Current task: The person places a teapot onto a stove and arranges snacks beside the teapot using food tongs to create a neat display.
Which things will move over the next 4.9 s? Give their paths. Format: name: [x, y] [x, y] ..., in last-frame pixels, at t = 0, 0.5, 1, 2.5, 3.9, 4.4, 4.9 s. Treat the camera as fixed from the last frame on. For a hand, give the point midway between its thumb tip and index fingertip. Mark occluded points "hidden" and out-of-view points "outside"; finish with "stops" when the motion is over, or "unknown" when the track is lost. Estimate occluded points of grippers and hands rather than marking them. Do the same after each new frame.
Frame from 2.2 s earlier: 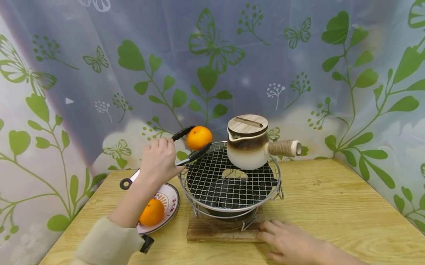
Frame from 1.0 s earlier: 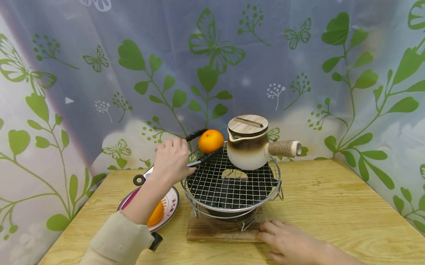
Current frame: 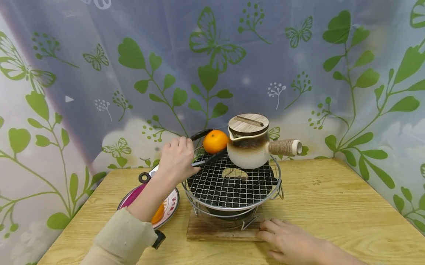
black-tipped metal food tongs: [197, 163] [197, 162] [196, 163] [192, 168] [168, 175] [147, 184] [138, 197]
left hand: [195, 154] [196, 152] [194, 153] [190, 159] [167, 163] [147, 172] [139, 187]

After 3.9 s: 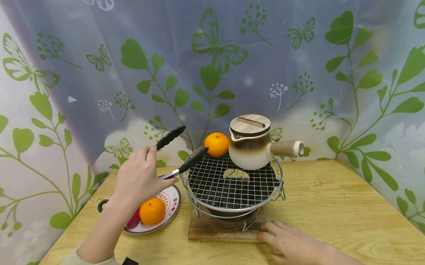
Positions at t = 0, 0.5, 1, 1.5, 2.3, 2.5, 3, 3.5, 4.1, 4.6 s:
black-tipped metal food tongs: [170, 175] [149, 184] [139, 197] [140, 214] [138, 227] [138, 228] [137, 230] [137, 230] [142, 225] [141, 217]
orange mandarin: [152, 211] [152, 211] [152, 211] [152, 211] [152, 211] [152, 211] [152, 211] [150, 212] [157, 203] [157, 192]
left hand: [168, 163] [148, 172] [140, 187] [142, 204] [140, 216] [139, 218] [138, 221] [138, 222] [143, 215] [142, 205]

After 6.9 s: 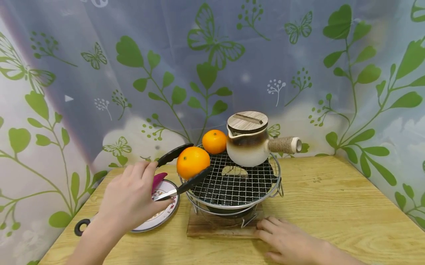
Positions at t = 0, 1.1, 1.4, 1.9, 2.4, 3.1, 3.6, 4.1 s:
black-tipped metal food tongs: [165, 196] [194, 203] [206, 203] [224, 201] [228, 198] [231, 196] stops
orange mandarin: [193, 163] [227, 172] [239, 175] [257, 175] [259, 174] stops
left hand: [167, 180] [197, 184] [207, 185] [224, 183] [228, 182] [230, 181] stops

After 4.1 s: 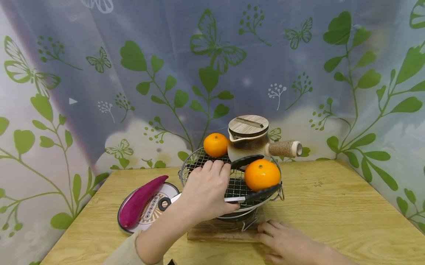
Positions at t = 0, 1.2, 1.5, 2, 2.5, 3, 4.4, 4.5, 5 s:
black-tipped metal food tongs: [233, 199] [215, 206] [202, 199] [184, 189] [166, 184] [148, 183] [132, 204] [131, 205] [131, 208]
left hand: [232, 183] [216, 186] [204, 181] [185, 173] [167, 169] [150, 169] [133, 201] [132, 202] [131, 205]

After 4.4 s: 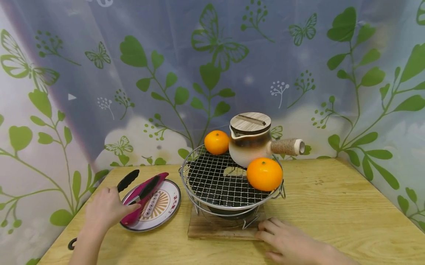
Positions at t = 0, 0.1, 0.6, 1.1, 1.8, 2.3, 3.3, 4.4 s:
black-tipped metal food tongs: [132, 202] [131, 202] [131, 206] [134, 209] [134, 213] [133, 215] [131, 216] [128, 217]
left hand: [134, 199] [133, 200] [131, 202] [133, 207] [134, 212] [133, 213] [132, 216] [130, 220]

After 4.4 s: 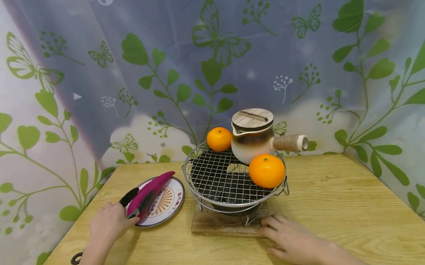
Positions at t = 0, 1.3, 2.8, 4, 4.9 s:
black-tipped metal food tongs: [133, 213] [137, 215] [130, 203] [131, 189] [135, 184]
purple sweet potato: [147, 191] [148, 191] [145, 174] [152, 156] [159, 149]
left hand: [135, 216] [138, 215] [132, 201] [136, 179] [138, 174]

